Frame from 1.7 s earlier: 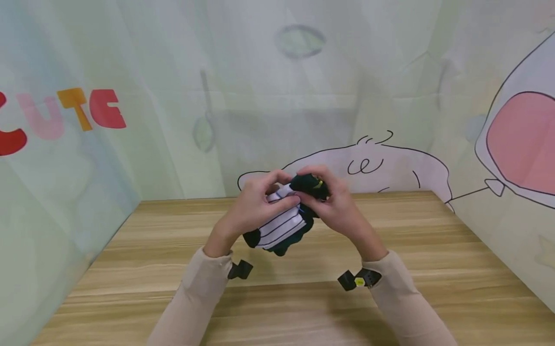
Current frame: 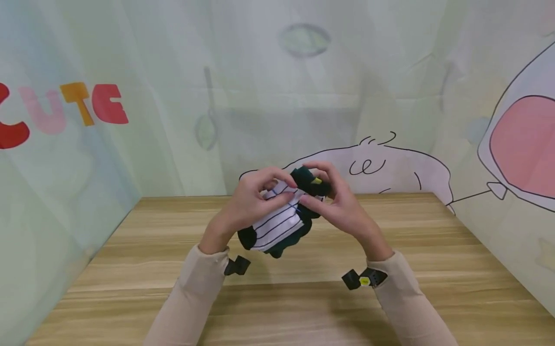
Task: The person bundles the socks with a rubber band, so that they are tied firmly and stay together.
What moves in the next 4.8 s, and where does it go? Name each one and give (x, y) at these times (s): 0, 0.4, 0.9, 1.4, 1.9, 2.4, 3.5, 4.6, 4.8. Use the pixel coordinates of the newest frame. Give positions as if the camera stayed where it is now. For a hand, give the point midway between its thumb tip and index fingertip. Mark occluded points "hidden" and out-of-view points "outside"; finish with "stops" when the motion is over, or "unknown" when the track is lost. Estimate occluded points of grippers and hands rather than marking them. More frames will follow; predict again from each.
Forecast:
bundle of striped white and dark green socks: (281, 216) (275, 208) (271, 200) (264, 199) (258, 196) (256, 196) (262, 200) stops
blue rubber band: (295, 204) (289, 197) (282, 187) (281, 186) (278, 186) (279, 182) (283, 191) (285, 191) (289, 189)
left hand: (283, 192) (275, 181) (263, 170) (256, 167) (249, 165) stops
right hand: (292, 182) (295, 179) (299, 177) (298, 187) (297, 196) (294, 189) (287, 221) (296, 218) (306, 214)

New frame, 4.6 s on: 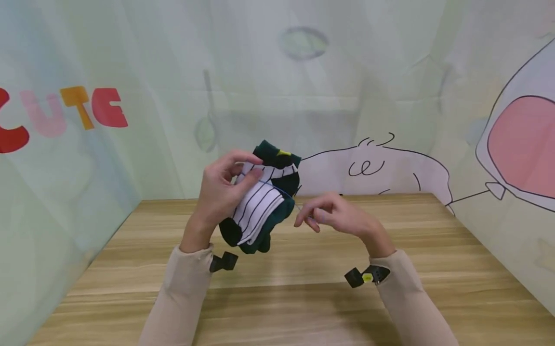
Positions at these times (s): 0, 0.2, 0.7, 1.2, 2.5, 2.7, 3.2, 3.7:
blue rubber band: (283, 192) (287, 190) (280, 190) (285, 187) (287, 202) (291, 207) (297, 186) (319, 187)
right hand: (294, 220) (304, 215) (287, 211) (292, 192) (302, 219) (297, 227) (303, 206) (320, 161)

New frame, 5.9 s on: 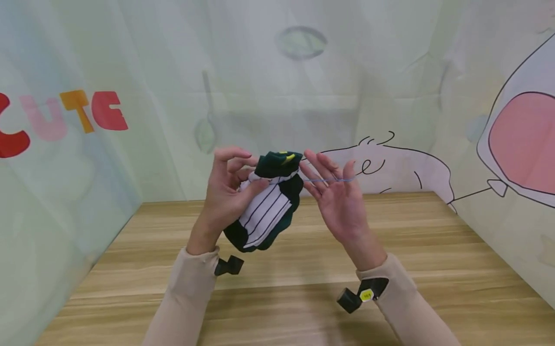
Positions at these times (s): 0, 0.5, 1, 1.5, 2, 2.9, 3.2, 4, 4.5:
bundle of striped white and dark green socks: (265, 204) (265, 209) (268, 217) (269, 225) (272, 238) (273, 245) (273, 244) (278, 238) (284, 232)
blue rubber band: (314, 181) (316, 186) (324, 181) (317, 184) (307, 196) (299, 218) (295, 219) (303, 216) (308, 212)
left hand: (247, 168) (255, 165) (269, 176) (274, 181) (290, 192) (299, 204) (295, 223) (296, 215) (279, 211)
right hand: (323, 157) (309, 163) (300, 172) (291, 181) (280, 199) (281, 223) (283, 223) (292, 215) (304, 205)

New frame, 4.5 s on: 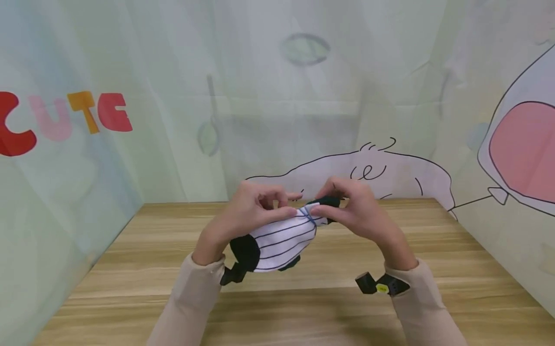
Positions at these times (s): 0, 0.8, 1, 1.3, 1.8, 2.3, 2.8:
bundle of striped white and dark green socks: (284, 235) (289, 239) (287, 236) (287, 235) (289, 232) (286, 221) (287, 220)
blue rubber band: (309, 215) (307, 216) (306, 214) (306, 213) (309, 209) (318, 205) (317, 210)
left hand: (280, 214) (294, 210) (295, 213) (290, 213) (282, 220) (257, 219) (255, 215)
right hand: (305, 208) (300, 207) (301, 205) (301, 200) (304, 194) (310, 186) (306, 193)

